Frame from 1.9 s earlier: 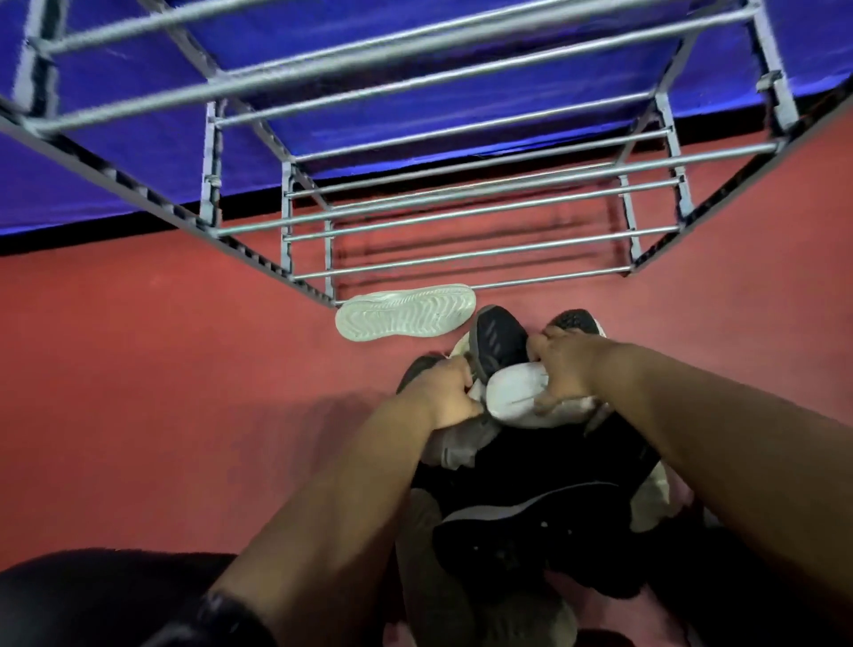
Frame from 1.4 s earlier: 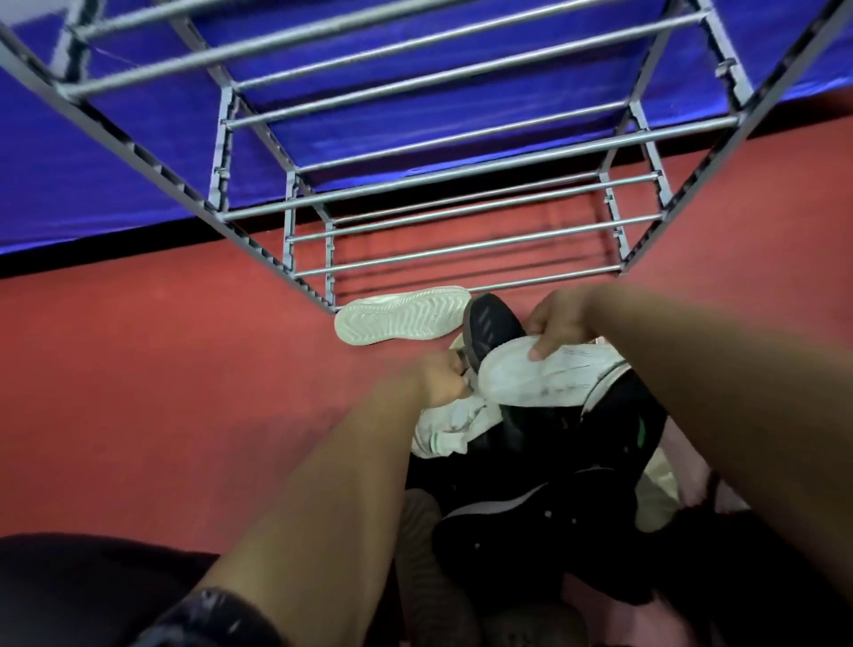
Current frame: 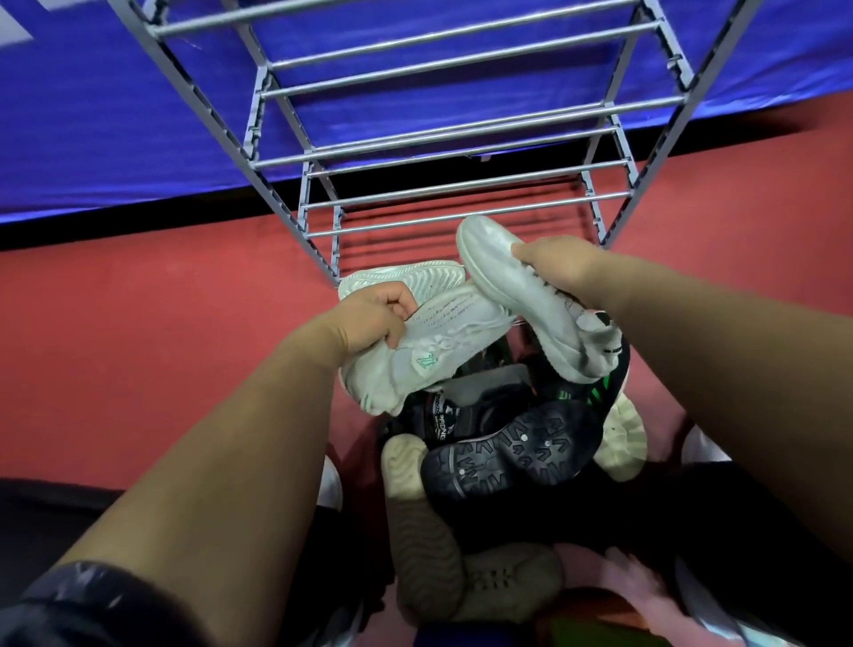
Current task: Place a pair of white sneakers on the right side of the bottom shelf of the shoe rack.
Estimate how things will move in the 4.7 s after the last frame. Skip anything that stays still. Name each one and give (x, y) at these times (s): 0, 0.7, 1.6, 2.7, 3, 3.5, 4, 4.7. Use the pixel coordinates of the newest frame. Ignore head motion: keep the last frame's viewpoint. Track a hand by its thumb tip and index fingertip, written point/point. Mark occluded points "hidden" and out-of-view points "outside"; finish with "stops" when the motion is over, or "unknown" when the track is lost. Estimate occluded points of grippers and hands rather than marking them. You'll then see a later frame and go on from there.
white leather sneaker: (536, 299) (515, 348) (507, 322) (569, 183) (572, 184) (569, 201) (576, 227) (596, 230)
white knit sneaker with green heel stripe: (426, 344) (430, 364) (427, 332) (502, 217) (510, 216) (509, 239) stops
left hand: (389, 350)/(411, 323) (403, 364)/(403, 365) (436, 382)/(403, 347) (512, 258)/(478, 245) (520, 255)/(487, 241) (526, 294)/(485, 262) (465, 287)/(462, 270) (426, 277)/(405, 270)
right hand: (514, 249)/(520, 269) (536, 336)/(536, 347) (511, 378)/(542, 331) (552, 241)/(580, 232) (560, 240)/(591, 223) (546, 255)/(584, 252) (572, 277)/(613, 274) (505, 251)/(513, 264)

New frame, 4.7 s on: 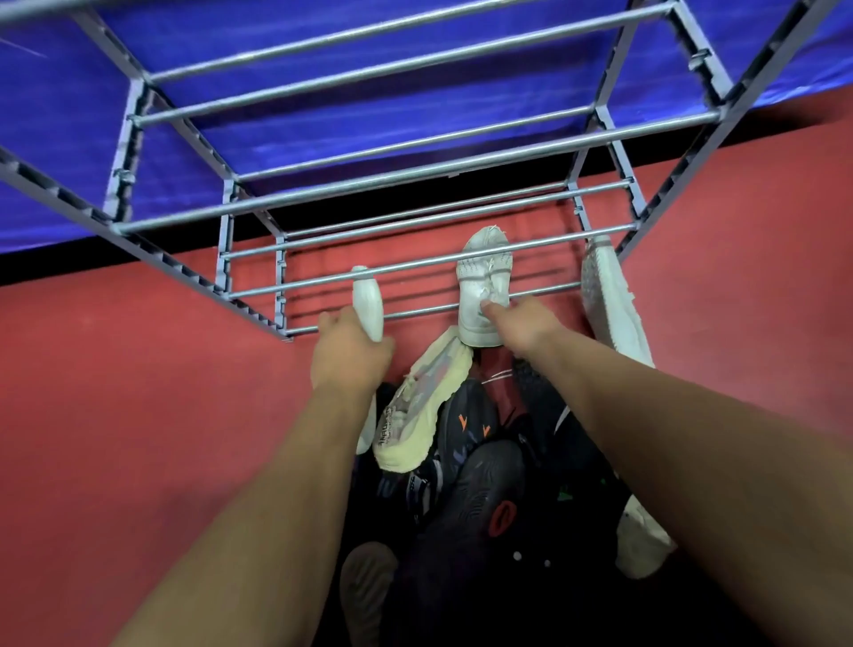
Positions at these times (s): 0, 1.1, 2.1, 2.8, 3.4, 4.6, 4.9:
white leather sneaker: (616, 310) (616, 310) (616, 310) (620, 316) (571, 284) (550, 225) (549, 224)
white leather sneaker: (368, 334) (428, 368) (378, 307) (449, 290) (473, 271) (479, 227) (496, 232)
white knit sneaker with green heel stripe: (484, 287) (485, 282) (496, 364) (509, 420) stops
left hand: (387, 339)/(361, 329) (413, 378)/(414, 356) (362, 322)/(372, 323) (424, 291)/(431, 301) (455, 296)/(459, 287) (505, 263)/(454, 246) (528, 287)/(510, 290)
right hand: (484, 301)/(495, 311) (519, 314)/(510, 307) (581, 354)/(578, 343) (621, 312)/(648, 330) (573, 309)/(604, 310) (549, 270)/(580, 257) (555, 276)/(588, 253)

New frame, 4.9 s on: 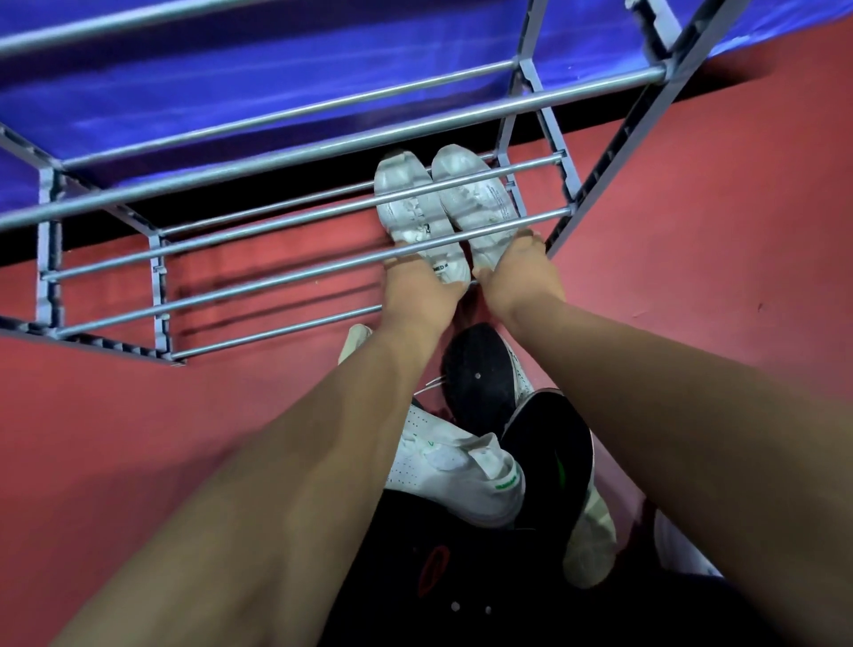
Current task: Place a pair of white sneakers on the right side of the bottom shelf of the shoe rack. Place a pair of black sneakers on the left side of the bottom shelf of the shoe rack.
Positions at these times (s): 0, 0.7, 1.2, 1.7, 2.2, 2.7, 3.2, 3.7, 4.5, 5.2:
white leather sneaker: (418, 217) (423, 219) (431, 223) stops
white knit sneaker with green heel stripe: (450, 464) (450, 464) (450, 464) (415, 464) (383, 477) (463, 460) (465, 425) stops
beige sneaker with grey and pink panels: (357, 347) (357, 347) (357, 347) (357, 347) (357, 347) (353, 419) (342, 459) (328, 492) (287, 594) outside
pale yellow sneaker: outside outside outside outside outside outside outside outside (260, 498) (260, 478)
left hand: (458, 282)/(439, 286) (445, 283)/(423, 285) (429, 293)/(428, 280) (354, 355)/(341, 375) (287, 411)/(306, 422) (370, 511)/(340, 513) (275, 613)/(266, 628) (224, 588)/(190, 610) (267, 551)/(267, 546) (314, 527)/(243, 503)
right hand: (487, 267)/(523, 238) (504, 278)/(506, 259) (507, 295)/(510, 273) (440, 333)/(451, 346) (407, 513)/(419, 421) (430, 473)/(483, 421) (365, 510)/(352, 455) (367, 525)/(363, 484) (356, 533)/(368, 477) (361, 510)/(380, 433)

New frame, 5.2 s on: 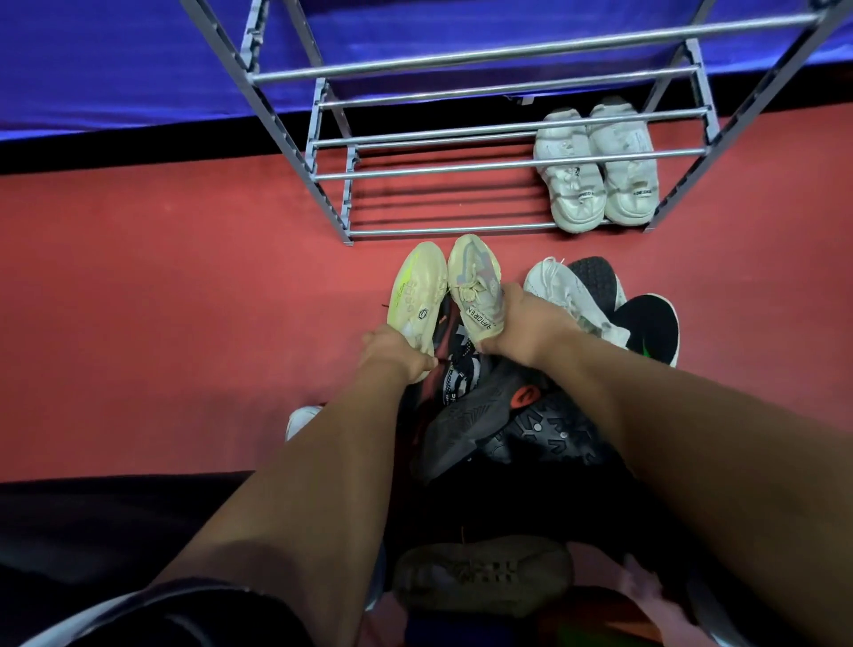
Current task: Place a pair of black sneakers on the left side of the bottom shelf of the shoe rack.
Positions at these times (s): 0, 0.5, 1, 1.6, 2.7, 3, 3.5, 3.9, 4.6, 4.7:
white knit sneaker with green heel stripe: (570, 303) (570, 326) (570, 309) (564, 353) stops
black sneaker with green stripes: (533, 438) (533, 438) (533, 438) (533, 438) (533, 438) (507, 412) (497, 295) (505, 265) (495, 311) (505, 317)
black sneaker with green stripes: (645, 334) (645, 334) (645, 334) (645, 334) (645, 334) (645, 334) (645, 334) (645, 334) (600, 397) (600, 390)
beige sneaker with grey and pink panels: (477, 291) (486, 323) stops
black sneaker with grey sole and red accents: (477, 420) (483, 407) (487, 368) (456, 292) (438, 305) stops
left hand: (437, 361)/(385, 338) (535, 398)/(484, 352) (466, 401)/(462, 395) (436, 290)/(444, 281) (550, 430)/(541, 409) (527, 368)/(539, 361) (455, 208)/(491, 237) (450, 191)/(476, 219) (484, 264)/(492, 270) (506, 293)/(509, 272)
right hand: (482, 347)/(504, 302) (554, 323)/(596, 331) (557, 332)/(586, 327) (568, 296)/(610, 275) (617, 319)/(641, 299) (617, 314)/(639, 298) (506, 314)/(498, 325) (483, 318)/(503, 293) (645, 310)/(677, 304) (646, 319)/(652, 319)

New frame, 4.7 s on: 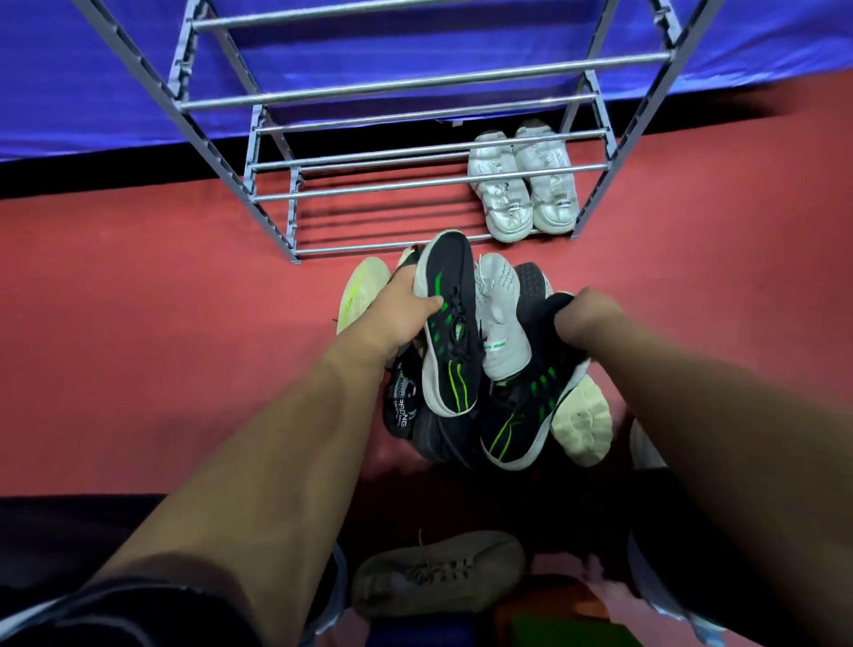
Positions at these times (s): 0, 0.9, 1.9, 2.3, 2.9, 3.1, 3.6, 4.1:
black sneaker with green stripes: (448, 323) (392, 319) (360, 271) (317, 235) (309, 201) (310, 178) (320, 190) (320, 184)
black sneaker with green stripes: (536, 384) (472, 332) (449, 281) (397, 233) (361, 181) (358, 170) (362, 183) (367, 182)
left hand: (443, 299)/(445, 280) (427, 304)/(381, 308) (374, 287)/(360, 295) (344, 258)/(335, 270) (337, 230)/(308, 231) (337, 207)/(309, 209) (347, 249)/(295, 221) (343, 229)/(323, 240)
right hand: (570, 316)/(577, 316) (479, 285)/(519, 266) (436, 281)/(496, 268) (407, 274)/(444, 256) (372, 230)/(396, 215) (364, 213)/(394, 195) (362, 244)/(402, 210) (356, 242)/(387, 226)

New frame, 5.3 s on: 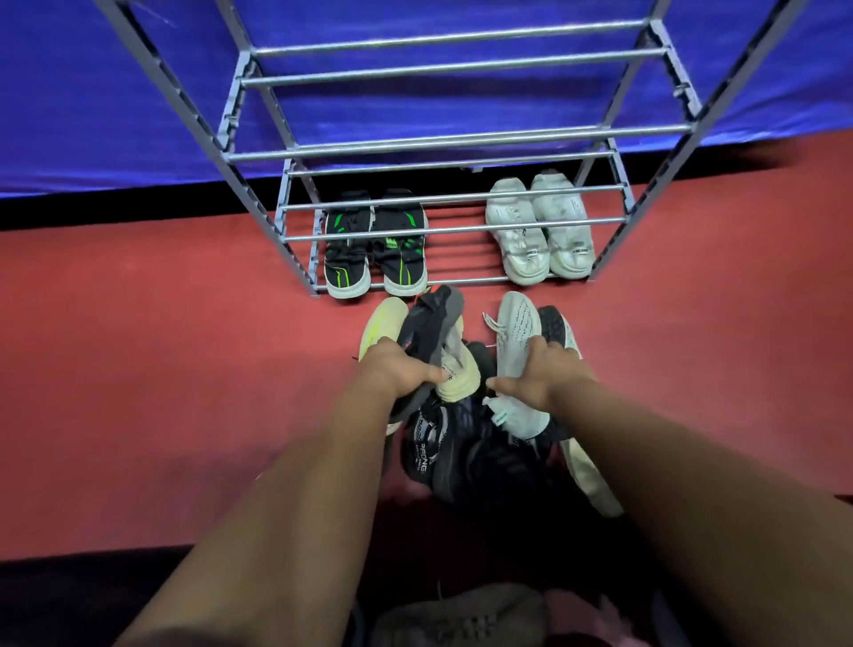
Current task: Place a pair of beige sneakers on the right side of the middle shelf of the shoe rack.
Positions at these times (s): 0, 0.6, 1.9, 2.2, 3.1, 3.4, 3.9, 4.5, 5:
white knit sneaker with green heel stripe: (518, 363) (566, 389) stops
beige sneaker with grey and pink panels: (457, 363) (442, 340) (440, 339) (436, 342) (441, 350) (437, 366) (437, 339) (434, 331) (457, 320)
beige sneaker with grey and pink panels: (592, 476) (592, 476) (602, 339) (576, 332) (519, 324) (505, 321) (518, 314) (519, 316) (550, 310)
black sneaker with grey sole and red accents: (425, 340) (512, 362) (510, 379) stops
left hand: (452, 380)/(409, 364) (482, 380)/(476, 367) (460, 373)/(447, 371) (444, 375)/(430, 370) (472, 336)/(471, 305) (442, 325)/(464, 300) (458, 368)/(441, 356) (452, 372)/(410, 339) (446, 349)/(435, 343)
right hand: (488, 381)/(537, 355) (541, 338)/(538, 362) (572, 340)/(589, 345) (553, 369)/(586, 347) (541, 318)/(559, 329) (532, 358)/(545, 278) (517, 359)/(553, 332) (526, 372)/(548, 342) (545, 325)/(583, 328)

